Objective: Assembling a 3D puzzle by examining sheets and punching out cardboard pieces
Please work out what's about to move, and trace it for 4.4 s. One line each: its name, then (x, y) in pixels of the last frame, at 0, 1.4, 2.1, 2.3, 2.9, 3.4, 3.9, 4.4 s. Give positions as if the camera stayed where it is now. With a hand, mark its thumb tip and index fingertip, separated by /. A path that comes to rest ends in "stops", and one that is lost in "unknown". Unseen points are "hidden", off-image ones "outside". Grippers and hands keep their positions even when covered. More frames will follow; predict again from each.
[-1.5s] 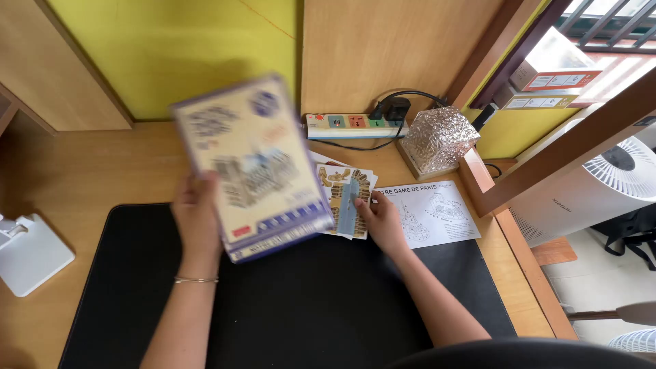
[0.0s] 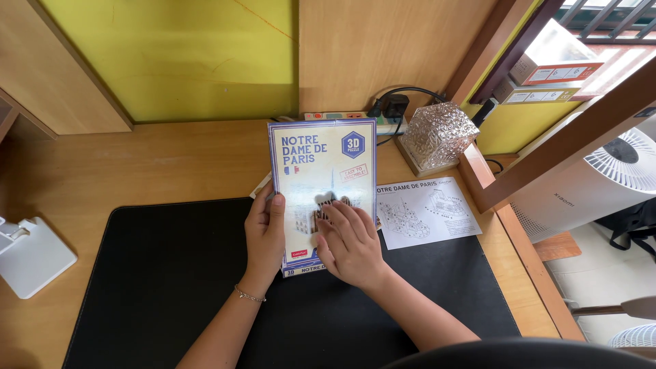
Notre Dame puzzle box: (324, 193) (231, 190) (144, 239) stops
puzzle sheet with cathedral facade and blue roof: hidden (321, 224) (312, 231) (312, 239) (312, 222) (317, 197) (309, 206) (306, 192)
puzzle sheet with oval base and tan buttresses: (308, 164) (308, 164) (308, 164) (290, 188) (285, 182) (281, 162) (307, 160) (294, 148)
left hand: (281, 196)/(279, 176) (190, 184)/(200, 185) (235, 189)/(224, 172) (275, 198)/(260, 186) (248, 188)/(255, 183) (280, 206)/(274, 185) (283, 215)/(277, 191) (287, 204)/(272, 182)
right hand: (319, 236)/(318, 220) (367, 193)/(368, 188) (344, 221)/(359, 196) (343, 229)/(357, 199) (344, 205)/(359, 189) (364, 192)/(377, 190) (357, 203)/(368, 180) (304, 238)/(308, 198)

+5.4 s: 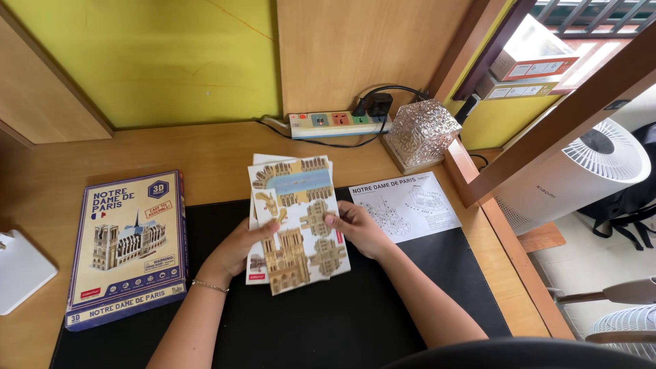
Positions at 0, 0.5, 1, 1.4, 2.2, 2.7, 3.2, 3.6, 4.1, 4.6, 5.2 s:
puzzle sheet with cathedral facade and blue roof: (299, 223) (305, 209) (312, 202) (314, 203) (327, 187) (337, 180) (325, 190) (297, 224) (306, 221) (305, 211) (298, 222)
puzzle sheet with oval base and tan buttresses: (260, 217) (255, 204) (257, 196) (259, 198) (256, 183) (256, 182) (260, 191) (277, 160) (283, 155) (276, 153) (265, 167)
green oval base piece: hidden (254, 193) (255, 187) (260, 190) (251, 177) (249, 177) (258, 180) (273, 155) (284, 149) (277, 152) (263, 167)
left hand: (280, 221)/(285, 216) (275, 214)/(276, 200) (274, 213)/(269, 197) (256, 204)/(261, 199) (243, 195)/(244, 184) (236, 193)/(241, 184) (228, 187)/(251, 187) (251, 200)/(265, 207) (256, 202)/(272, 208) (269, 214)/(267, 195) (280, 216)/(269, 193)
right hand: (321, 216)/(316, 218) (339, 205)/(336, 210) (343, 200)/(340, 204) (344, 196)/(341, 195) (356, 195)/(360, 186) (371, 192)/(370, 186) (367, 191)/(360, 188) (331, 211)/(332, 200) (332, 202)/(322, 198) (340, 204)/(335, 195) (329, 205)/(324, 185)

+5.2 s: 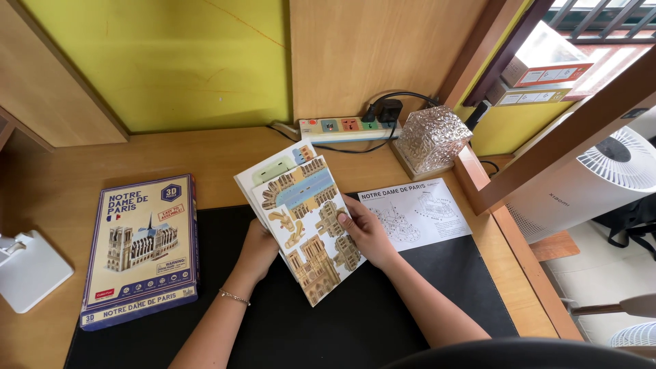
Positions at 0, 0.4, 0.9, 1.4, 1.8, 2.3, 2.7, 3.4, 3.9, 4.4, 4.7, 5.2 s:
puzzle sheet with cathedral facade and blue roof: (310, 228) (319, 223) (324, 213) (322, 186) stops
puzzle sheet with oval base and tan buttresses: (275, 171) (255, 189) (210, 184) (265, 198) (297, 167) (295, 169) (308, 207) (303, 199) (306, 217) (314, 246) (324, 245) (322, 280)
green oval base piece: (273, 171) (264, 193) (192, 186) (253, 191) (339, 127) (337, 129) (367, 194) (349, 168) (339, 176) (325, 193) (329, 192) (316, 223)
left hand: (289, 220)/(278, 197) (262, 223)/(262, 214) (242, 204)/(239, 195) (271, 209)/(264, 197) (272, 209)/(263, 195) (271, 209)/(262, 195) (262, 203)/(232, 176) (279, 215)/(289, 209) (225, 196)/(266, 192) (278, 225)/(287, 226) (295, 245)/(297, 228) (280, 229)/(278, 220)
right hand: (338, 210)/(333, 190) (343, 211)/(336, 203) (345, 219)/(356, 187) (328, 232)/(332, 203) (356, 206)/(354, 199) (355, 205)/(355, 203) (397, 185)/(363, 183) (369, 199)/(365, 185) (372, 198)/(365, 190) (359, 193)/(348, 197) (373, 191)/(359, 195) (343, 221)/(340, 215)

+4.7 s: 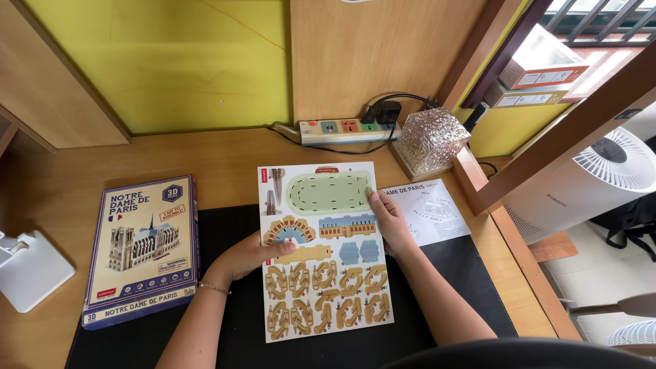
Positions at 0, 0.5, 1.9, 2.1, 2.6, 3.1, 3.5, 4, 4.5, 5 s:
puzzle sheet with oval base and tan buttresses: (324, 246) (322, 280) (325, 280) (323, 278) (321, 275) (321, 271) (324, 275) (324, 274) (304, 272) (304, 275)
green oval base piece: (329, 193) (316, 224) (321, 223) (323, 220) (327, 215) (348, 213) stops
left hand: (295, 246)/(297, 229) (280, 229)/(278, 221) (281, 227)/(285, 228) (277, 225)/(283, 226) (280, 218)/(286, 219) (272, 210)/(287, 214) (275, 219)/(286, 215) (276, 223)/(285, 218) (249, 214)/(253, 211) (259, 217)/(265, 215)
right hand: (372, 192)/(359, 196) (343, 222)/(340, 216) (341, 215)/(347, 208) (347, 215)/(352, 209) (367, 203)/(365, 184) (377, 192)/(375, 179) (358, 206)/(347, 202) (365, 199)/(348, 202) (362, 226)/(369, 192) (342, 229)/(365, 193)

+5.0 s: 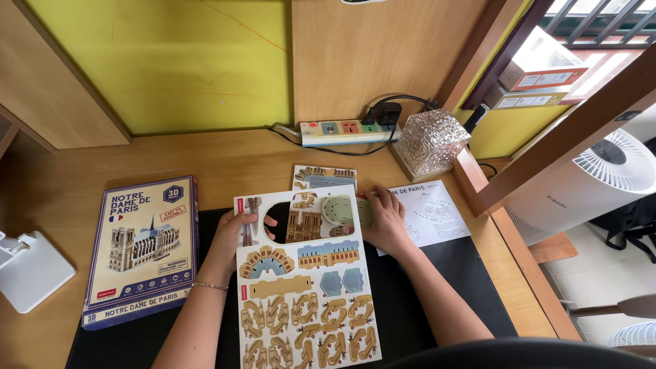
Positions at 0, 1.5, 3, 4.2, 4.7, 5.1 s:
puzzle sheet with oval base and tan buttresses: (304, 277) (311, 290) (319, 291) (310, 312) (301, 233) (279, 216)
green oval base piece: (352, 211) (319, 232) (323, 235) (346, 269) (361, 213) (324, 238)
left hand: (260, 218)/(265, 216) (276, 225)/(276, 228) (289, 235)/(287, 228) (307, 251)/(308, 235) (157, 208)/(232, 196) (229, 205)/(205, 187)
right hand: (342, 231)/(366, 194) (317, 238)/(331, 205) (337, 227)/(339, 206) (347, 245)/(338, 246) (371, 195)/(366, 201) (343, 239)/(336, 234)

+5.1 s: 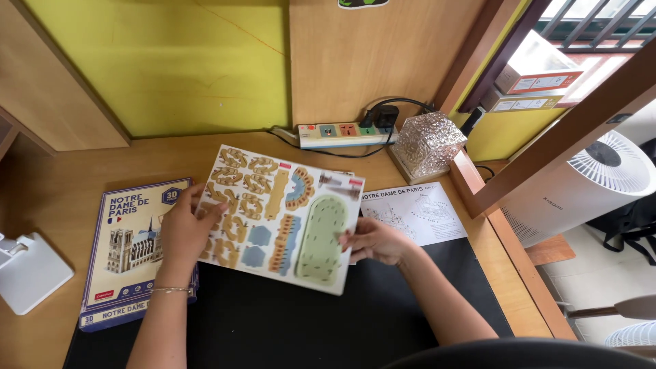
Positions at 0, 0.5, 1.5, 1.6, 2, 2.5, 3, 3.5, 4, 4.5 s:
puzzle sheet with cathedral facade and blue roof: (325, 193) (325, 193) (324, 194) (325, 192) (329, 193) (389, 165) (394, 161) (373, 170) (353, 190) (349, 195)
puzzle sheet with oval base and tan buttresses: (277, 217) (257, 232) (255, 230) (256, 230) (255, 231) (256, 224) (256, 228) (260, 217) (253, 213) (253, 212)
green oval base piece: (322, 239) (300, 256) (297, 256) (298, 255) (297, 256) (297, 248) (307, 248) (291, 238) (289, 237) (282, 236)
left hand: (227, 206)/(203, 188) (317, 240)/(296, 210) (314, 248)/(292, 210) (313, 247)/(292, 209) (311, 249)/(293, 209) (310, 241)/(290, 202) (330, 269)/(311, 222) (289, 276)/(307, 246) (305, 258)/(299, 214) (297, 245)/(279, 204)
right hand: (341, 240)/(334, 235) (314, 256)/(314, 260) (357, 221)/(355, 228) (355, 220)/(352, 226) (342, 226)/(344, 232) (417, 182)/(416, 178) (417, 186)/(408, 158) (387, 209)/(383, 179) (356, 235)/(353, 213) (347, 237)/(340, 214)

